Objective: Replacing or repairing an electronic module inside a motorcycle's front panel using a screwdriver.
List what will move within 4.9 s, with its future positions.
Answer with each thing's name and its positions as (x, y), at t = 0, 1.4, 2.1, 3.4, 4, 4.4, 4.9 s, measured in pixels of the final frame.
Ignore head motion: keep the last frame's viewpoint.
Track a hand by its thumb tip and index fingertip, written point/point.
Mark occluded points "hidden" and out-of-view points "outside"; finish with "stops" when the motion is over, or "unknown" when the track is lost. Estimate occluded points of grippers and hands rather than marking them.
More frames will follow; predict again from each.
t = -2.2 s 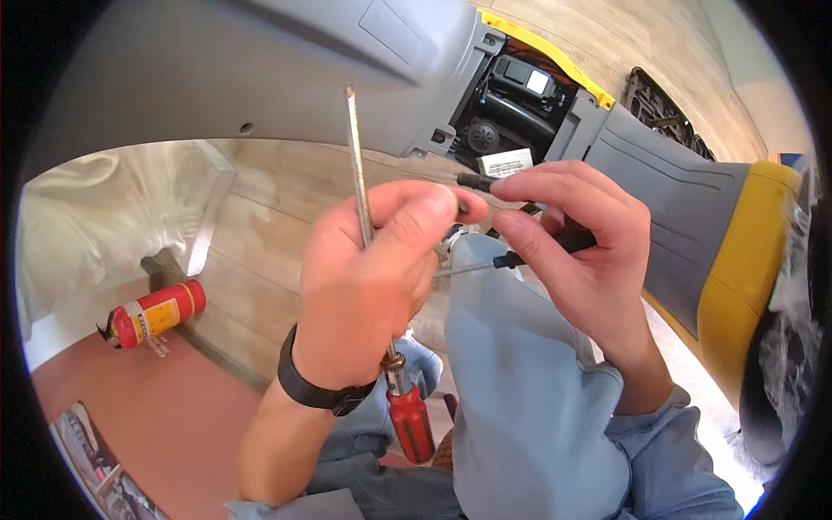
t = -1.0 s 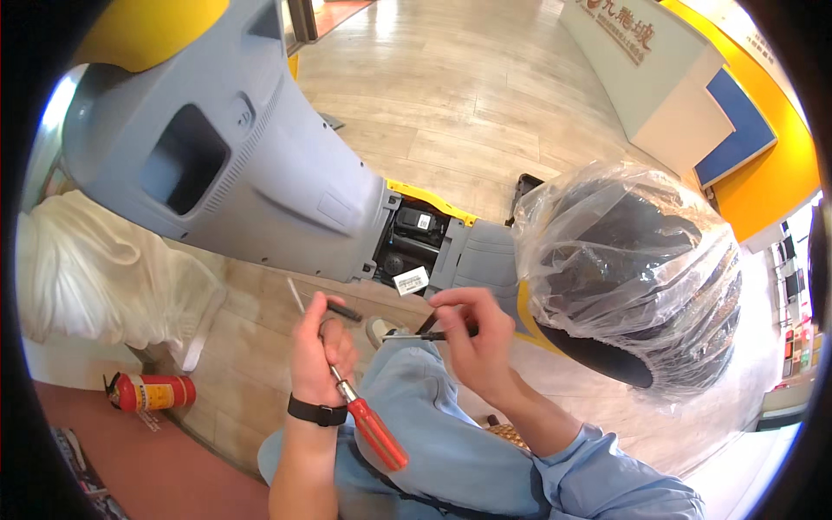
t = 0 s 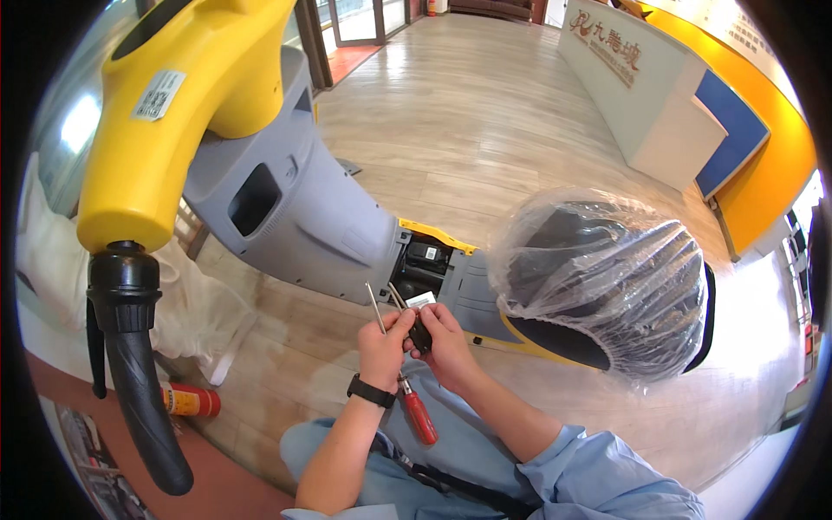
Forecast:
red-handled screwdriver: (402, 380) (253, 428) (229, 438) hidden (354, 349) (325, 340) (369, 345)
black-handled screwdriver: (416, 330) hidden hidden (332, 327) (352, 339) (335, 334) (353, 322)
small thin black screwdriver: (407, 316) hidden (359, 386) (333, 400) stops
left hand: (408, 311)/(418, 315) (218, 436)/(227, 431) (221, 465)/(223, 448) (341, 385)/(337, 384) (345, 398)/(334, 397) (303, 377)/(316, 378) (323, 340)/(333, 339)
right hand: (423, 308)/(415, 313) (316, 364)/(320, 366) (351, 384)/(353, 383) (336, 342)/(343, 333) (357, 357)/(356, 344) (336, 349)/(344, 337) (348, 341)/(357, 340)

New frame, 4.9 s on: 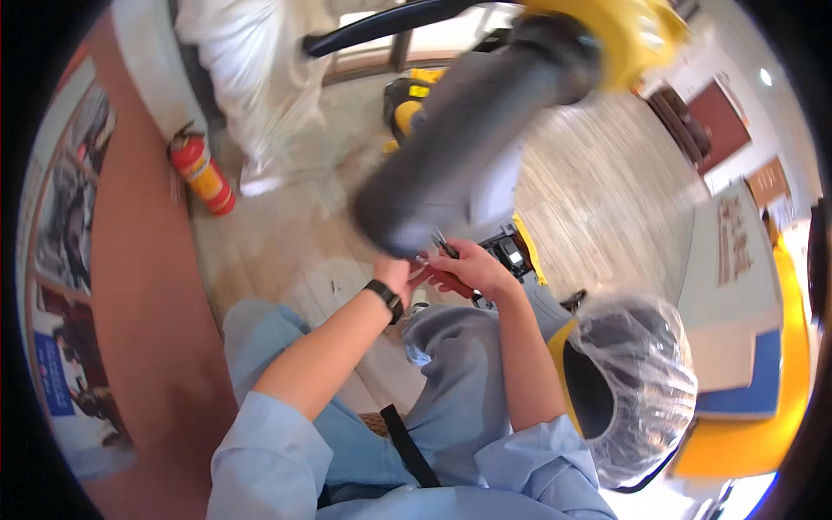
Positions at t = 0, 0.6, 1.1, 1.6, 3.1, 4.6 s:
red-handled screwdriver: (439, 276) (393, 307) (412, 313) hidden hidden hidden
black-handled screwdriver: (447, 248) (490, 265) (515, 275) (517, 282) (517, 286) (511, 289)
left hand: (404, 239)/(414, 246) (413, 283)/(403, 293) (426, 302)/(427, 310) (434, 295)/(426, 292) (459, 306)/(456, 300) (451, 317)/(451, 312)
right hand: (431, 258)/(434, 264) (486, 289)/(491, 293) (520, 280)/(525, 280) (520, 282)/(525, 283) (511, 276)/(514, 278) (504, 284)/(508, 285)

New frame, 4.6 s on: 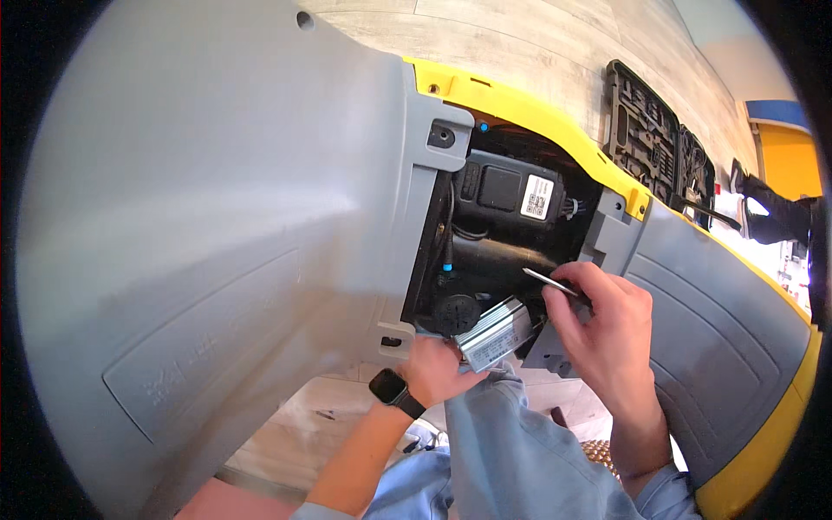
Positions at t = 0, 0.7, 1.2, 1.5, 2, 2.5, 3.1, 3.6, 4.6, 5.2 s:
red-handled screwdriver: hidden hidden hidden (431, 378) (449, 397) (456, 401) (447, 391) stops
black-handled screwdriver: (578, 296) (566, 301) (596, 331) (584, 338) (578, 315) (568, 312) (538, 311) (543, 309) (550, 305) (543, 303)
left hand: (486, 368)/(476, 342) (483, 367)/(482, 342) (479, 368)/(471, 350) (455, 376)/(451, 357) (480, 373)/(456, 342) (488, 373)/(458, 346) (494, 373)/(466, 344) (491, 375)/(463, 347) stops
right hand: (553, 293)/(563, 282) (541, 291)/(554, 286) (594, 332)/(608, 326) (574, 341)/(586, 332) (591, 323)/(600, 314) (588, 313)/(594, 302) (519, 304)/(527, 292) (521, 300)/(531, 288) (529, 307)/(540, 288) (519, 297)/(524, 282)

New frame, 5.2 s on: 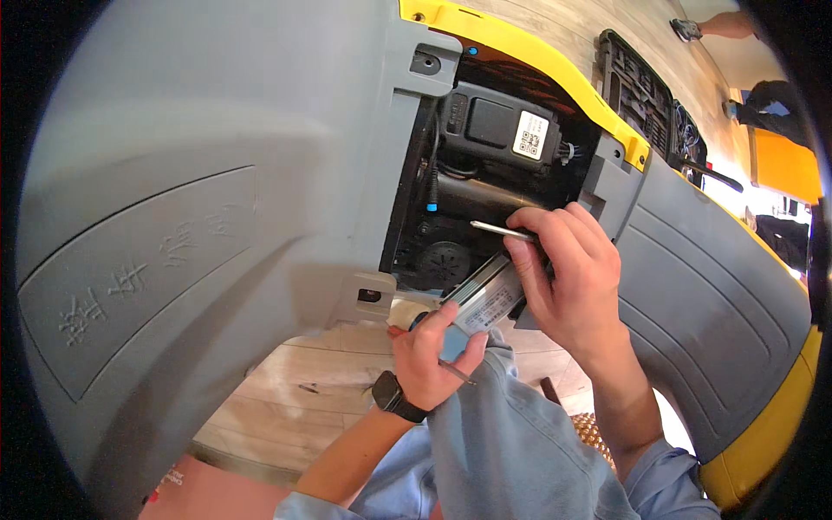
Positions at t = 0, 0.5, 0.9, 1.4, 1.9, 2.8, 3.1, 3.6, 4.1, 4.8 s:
red-handled screwdriver: (435, 359) (433, 357) (436, 354) (434, 354) (434, 353) (433, 353) (433, 354) (395, 341) (400, 335) (408, 318)
left hand: (479, 334)/(449, 300) (472, 332)/(447, 296) (476, 331)/(448, 296) (475, 330)/(448, 296) (471, 327)/(445, 292) (475, 330)/(443, 292) (475, 330)/(443, 292) (435, 318)/(418, 286) (433, 311)/(424, 279) (438, 312)/(430, 284)
right hand: (514, 244)/(520, 226) (513, 254)/(524, 234) (516, 249)/(528, 232) (512, 251)/(525, 232) (511, 250)/(520, 235) (516, 249)/(524, 236) (508, 251)/(516, 236) (523, 244)/(536, 235) (515, 239)/(521, 225) (514, 246)/(529, 241)

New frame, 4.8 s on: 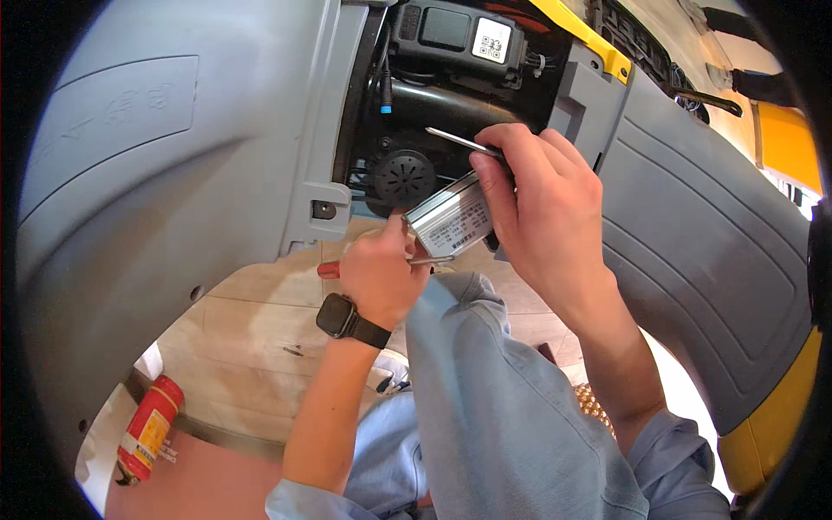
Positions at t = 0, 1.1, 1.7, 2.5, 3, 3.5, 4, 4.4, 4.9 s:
red-handled screwdriver: (383, 265) (382, 256) (380, 254) (376, 258) (369, 260) (373, 250) (342, 257) (352, 268) (367, 255)
black-handled screwdriver: (504, 162) (497, 163) (499, 158) (513, 155) (514, 152) (508, 147) (512, 146) (510, 148) (506, 150)
left hand: (416, 260)/(406, 228) (413, 242)/(409, 202) (410, 235)/(402, 188) (417, 246)/(408, 214) (409, 243)/(398, 232) (413, 250)/(411, 234) (402, 243)/(397, 217) (388, 237)/(373, 205) (400, 230)/(360, 183)
right hand: (482, 163)/(498, 156) (480, 162)/(485, 149) (478, 156)/(485, 145) (491, 154)/(504, 147) (493, 152)/(505, 145) (491, 150)/(503, 143) (494, 144)/(506, 137) (491, 148)/(503, 138) (487, 147)/(496, 134)

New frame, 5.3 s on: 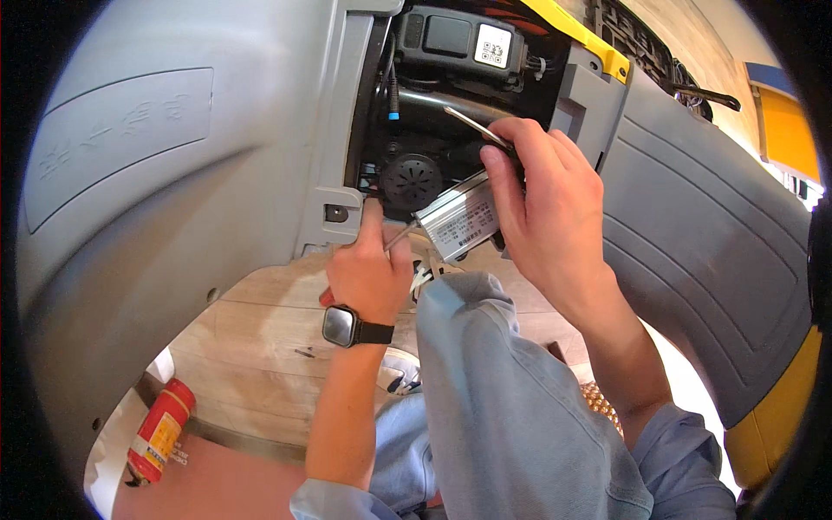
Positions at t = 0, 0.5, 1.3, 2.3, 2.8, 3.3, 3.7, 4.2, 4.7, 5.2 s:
red-handled screwdriver: (368, 263) (398, 236) (398, 225) (316, 406) (291, 358) (363, 390) (342, 331) (346, 291) (361, 278) (364, 277)
black-handled screwdriver: (511, 152) (506, 151) (503, 157) (526, 172) (539, 186) (537, 238) (553, 193) (561, 179) (554, 192) (573, 214)
silver electronic module: (460, 217) (456, 213) (455, 216) (464, 215) (464, 215) (464, 215) (464, 215) (455, 224) (445, 224) (458, 216)
left hand: (391, 235)/(377, 205) (407, 216)/(396, 204) (415, 208)/(409, 199) (342, 399)/(332, 394) (308, 351)/(293, 353) (413, 382)/(407, 370) (390, 314)/(365, 258) (420, 267)/(378, 210) (412, 272)/(398, 256) (417, 272)/(407, 264)
right hand: (492, 156)/(503, 147) (489, 153)/(498, 140) (485, 151)/(493, 139) (531, 175)/(537, 159) (582, 194)/(578, 175) (595, 220)/(588, 220) (593, 194)/(599, 192) (578, 176)/(590, 173) (579, 187)/(590, 187) (610, 203)/(612, 206)

